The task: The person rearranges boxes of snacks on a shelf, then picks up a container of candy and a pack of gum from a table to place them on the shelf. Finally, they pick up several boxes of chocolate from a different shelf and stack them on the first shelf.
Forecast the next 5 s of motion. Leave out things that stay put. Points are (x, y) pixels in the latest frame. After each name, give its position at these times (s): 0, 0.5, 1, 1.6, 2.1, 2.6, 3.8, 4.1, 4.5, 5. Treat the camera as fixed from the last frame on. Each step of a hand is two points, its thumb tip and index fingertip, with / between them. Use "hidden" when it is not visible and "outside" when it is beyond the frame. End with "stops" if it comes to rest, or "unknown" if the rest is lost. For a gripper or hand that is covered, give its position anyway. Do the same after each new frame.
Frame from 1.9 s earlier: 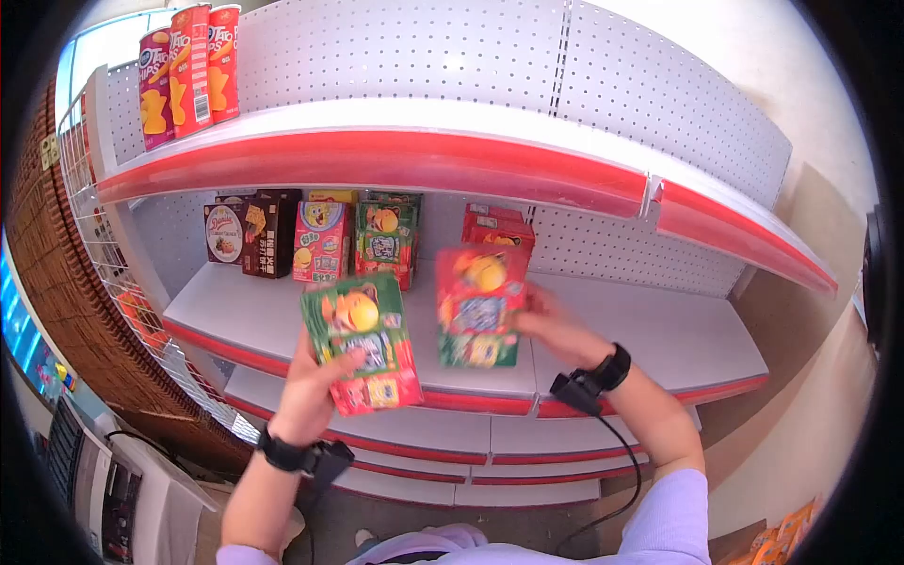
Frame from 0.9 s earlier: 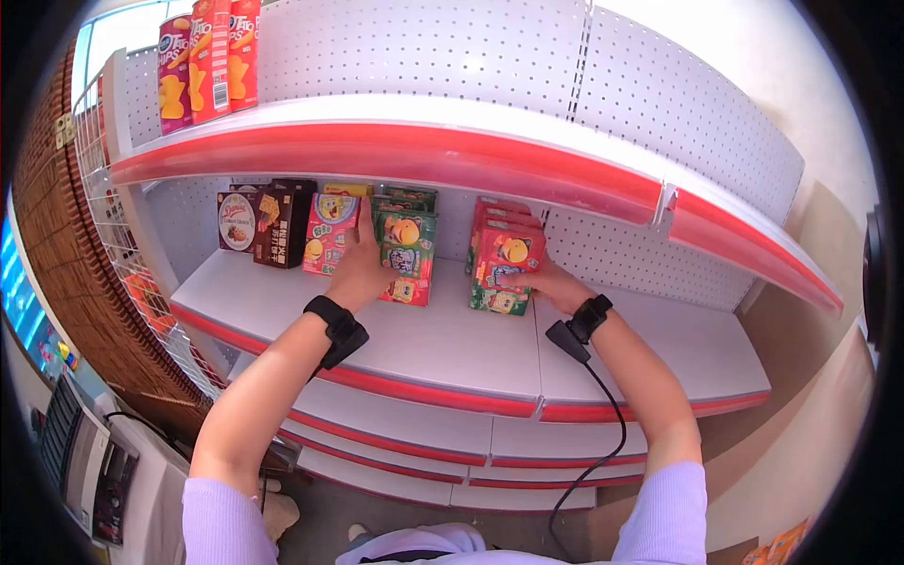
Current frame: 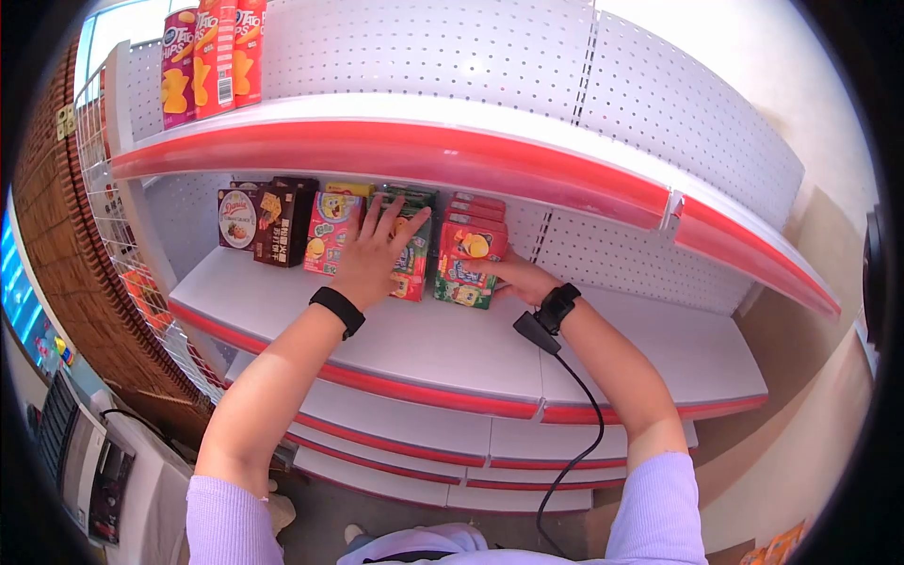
green cartoon snack box: (407, 260) (411, 262) (400, 263) (400, 263) (402, 256) (400, 255) (397, 269) (392, 266) (388, 262) (387, 250)
red cartoon snack box: (469, 264) (465, 262) (465, 262) (465, 259) (463, 263) (460, 266) (463, 272) (457, 273) (455, 274) (441, 269)
left hand: (391, 279)/(425, 210) (415, 273)/(428, 198) (470, 260)/(464, 199) (464, 230)/(462, 206) (432, 256)/(420, 195) (425, 235)/(420, 202) (424, 242)/(418, 194) (423, 241)/(413, 195) (417, 246)/(402, 188) (346, 358)/(328, 273)
right hand: (467, 268)/(479, 236) (468, 257)/(482, 225) (479, 233)/(500, 209) (483, 247)/(480, 246) (477, 251)/(476, 251) (478, 250)/(478, 252) (467, 265)/(477, 241) (459, 266)/(472, 242) (462, 270)/(488, 241) (449, 288)/(468, 254)

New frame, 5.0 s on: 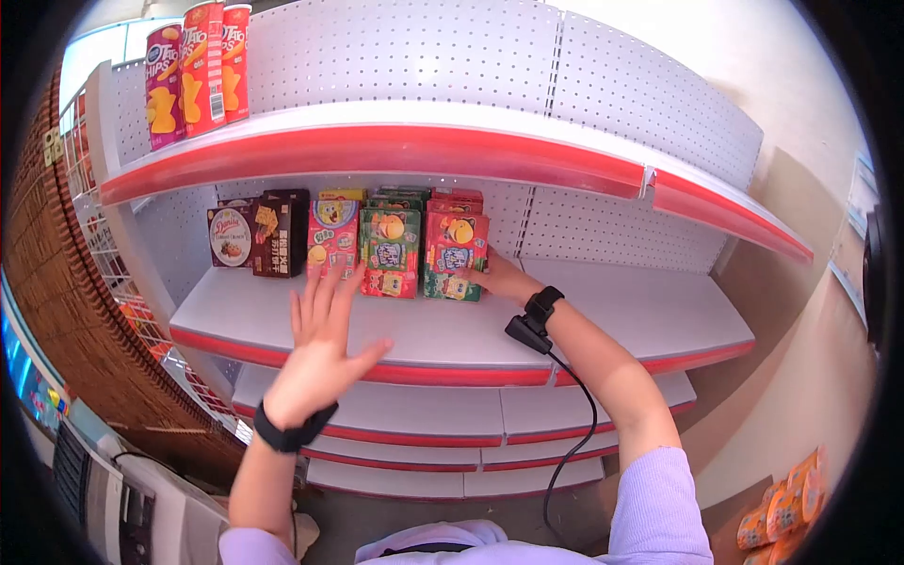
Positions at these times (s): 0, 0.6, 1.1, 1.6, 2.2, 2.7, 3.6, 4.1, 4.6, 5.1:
red cartoon snack box: (455, 256) (420, 244) hidden hidden hidden hidden hidden hidden hidden hidden
left hand: (383, 347)/(358, 271) (379, 480)/(394, 449) outside unknown
right hand: (454, 275)/(464, 244) (558, 435)/(575, 397) unknown

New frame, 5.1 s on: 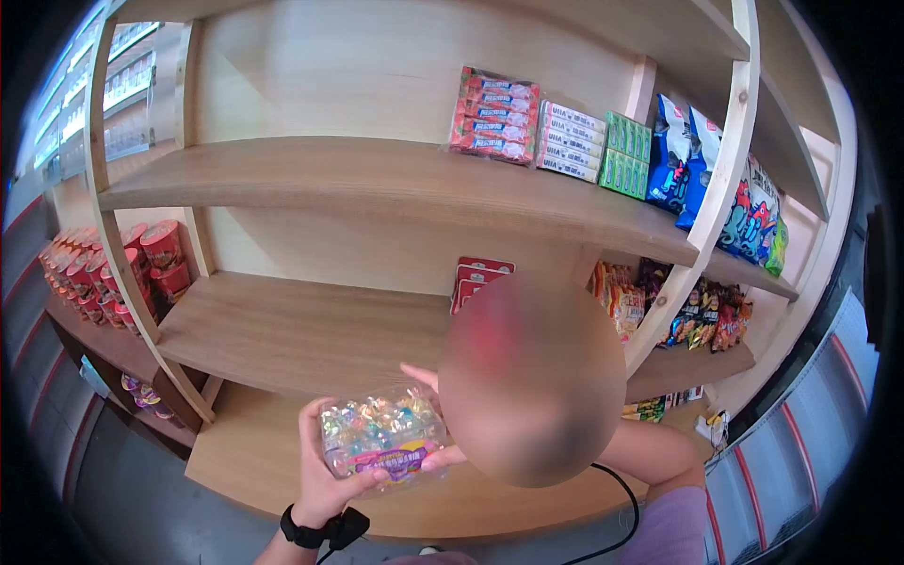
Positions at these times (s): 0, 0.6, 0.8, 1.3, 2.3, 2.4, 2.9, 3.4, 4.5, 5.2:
clear candy container: (384, 438) (393, 426) (368, 429) (326, 433) (271, 479) (284, 476) (270, 491) (239, 510) (258, 508) (248, 488)
pink-red candy multipack: (496, 116) (496, 116) (496, 116) (496, 116) (494, 116) (492, 115) (421, 449) (370, 482) (353, 481) (353, 481)
white UHA candy multipack: (571, 141) (571, 141) (571, 141) (571, 141) (571, 141) (571, 141) (571, 141) (571, 141) (558, 140) (727, 251)
left hand: (388, 473)/(334, 400) (380, 430)/(358, 383) (353, 437)/(330, 388) (305, 448)/(284, 393) (257, 495)/(261, 470) (269, 491)/(275, 467) (245, 502)/(240, 468) (220, 518)/(215, 497) (256, 511)/(245, 489) (232, 496)/(219, 477)
right hand: (425, 466)/(405, 374) (448, 447)/(440, 361) (527, 421)/(484, 315) (544, 67)/(544, 54) (494, 108)/(483, 64) (492, 109)/(479, 67) (485, 455)/(504, 359) (381, 477)/(382, 473) (563, 146)/(555, 103) (661, 283)/(664, 238)

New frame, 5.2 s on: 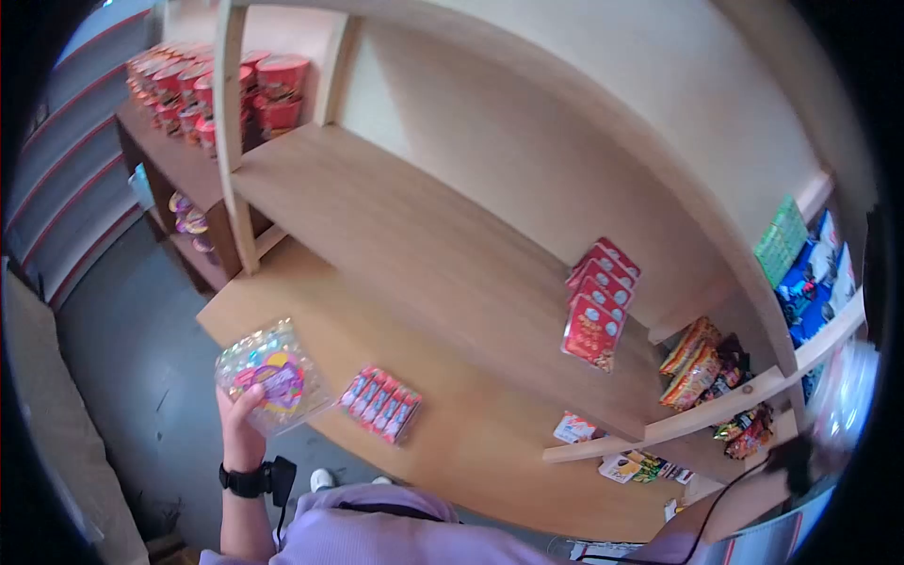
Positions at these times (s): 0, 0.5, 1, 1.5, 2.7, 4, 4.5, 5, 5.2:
clear candy container: (274, 379) (202, 381) (200, 386) (306, 406) (246, 410) (363, 409) (371, 412) (378, 429) (371, 440)
white UHA candy multipack: (845, 393) hidden hidden hidden (342, 418) hidden (341, 438) (361, 460) hidden
green gum multipack: (780, 240) (780, 240) (780, 240) (780, 240) outside (333, 401) (338, 400) (342, 424) (334, 442)
left hand: (255, 388)/(245, 354) (227, 406)/(222, 376) (217, 408)/(218, 381) (301, 405)/(306, 374) (219, 420)/(214, 388) (328, 379)/(317, 366) (324, 371)/(343, 386) (324, 406)/(339, 419) (318, 426)/(339, 433)
right hand: (780, 380)/(800, 344) (422, 425)/(423, 414) (438, 411)/(448, 398) (870, 271)/(861, 254) (712, 507)/(736, 476) (412, 414)/(393, 415) (415, 414)/(388, 419) (400, 412)/(377, 415) (399, 415)/(375, 420)

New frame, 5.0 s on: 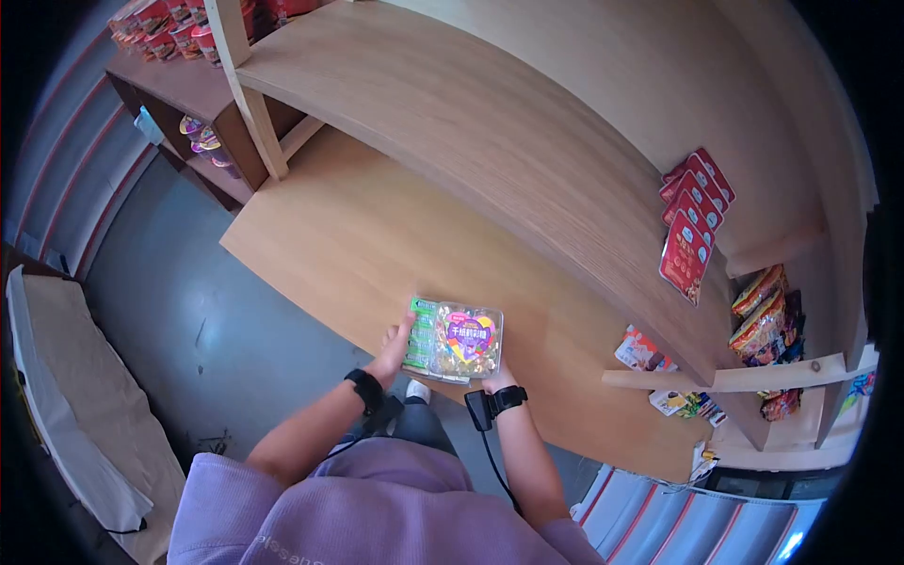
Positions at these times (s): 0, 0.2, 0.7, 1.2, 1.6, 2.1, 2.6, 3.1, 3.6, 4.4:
clear candy container: (468, 340) (462, 354) (451, 362) (449, 361) (449, 362) (441, 364) (328, 226) (189, 125) (173, 23) outside
pink-red candy multipack: hidden hidden (405, 330) (403, 331) (394, 334) (381, 347) (288, 216) hidden hidden outside
white UHA candy multipack: (446, 377) hidden hidden hidden hidden hidden hidden hidden hidden outside
green gum multipack: (428, 336) (421, 358) (409, 372) (407, 381) (401, 392) (404, 399) (288, 258) (160, 150) (149, 39) outside
left hand: (407, 315)/(416, 329) (402, 340)/(421, 347) (398, 362)/(389, 354) (406, 382)/(389, 365) (403, 391)/(379, 372) (411, 399)/(381, 391) (290, 249)/(280, 252) (158, 141)/(170, 154) (147, 32)/(154, 43) outside
right hand: (496, 321)/(465, 324) (496, 325)/(464, 330) (469, 325)/(441, 339) (454, 322)/(428, 344) (446, 308)/(425, 338) (444, 331)/(424, 347) (347, 183)/(322, 199) (205, 96)/(197, 115) (186, 13)/(179, 25) outside

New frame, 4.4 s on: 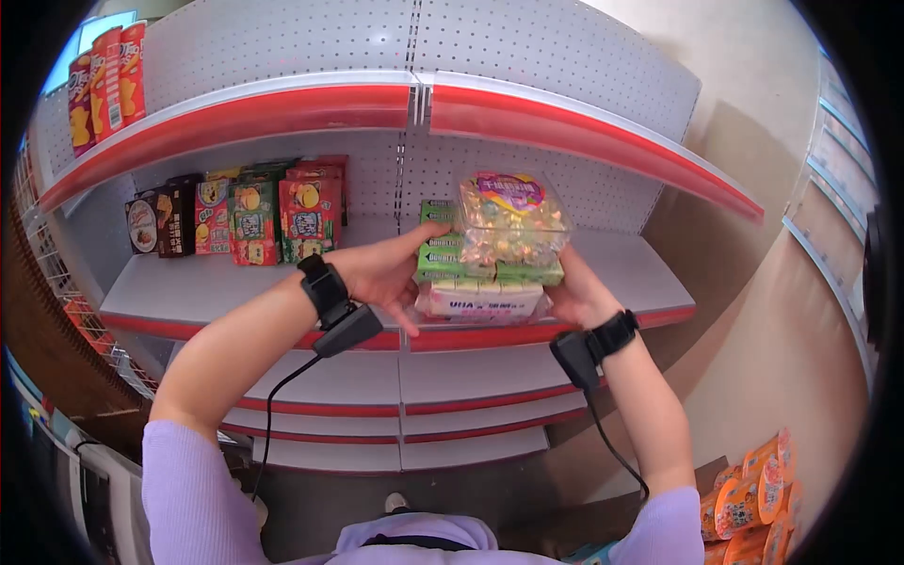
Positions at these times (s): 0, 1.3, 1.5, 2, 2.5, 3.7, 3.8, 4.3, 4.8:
clear candy container: (511, 215) (586, 214) (588, 206) (632, 206) (629, 263) (622, 263) stops
pink-red candy multipack: (480, 316) (558, 282) stops
white UHA candy multipack: (483, 298) (566, 264) (566, 264) (566, 264) (566, 264) (543, 239) (543, 240) (528, 232) (416, 273)
green gum multipack: (473, 254) (559, 237) (563, 237) (566, 229) (542, 224) (351, 304) (338, 313) (310, 356) (285, 375)
left hand: (446, 227)/(463, 272) (552, 214)/(525, 233) (557, 223)/(537, 245) (545, 221)/(538, 239) (514, 216)/(514, 226) (310, 331)/(316, 325) (297, 343)/(302, 332) (258, 377)/(266, 359) (231, 392)/(242, 368)
right hand: (546, 231)/(514, 239) (631, 189)/(616, 204) (596, 196)/(596, 176) (629, 212)/(634, 193) (621, 281)/(631, 254) (525, 269)/(553, 226) (526, 271)/(554, 229) (553, 241)/(550, 224) (450, 305)/(427, 269)

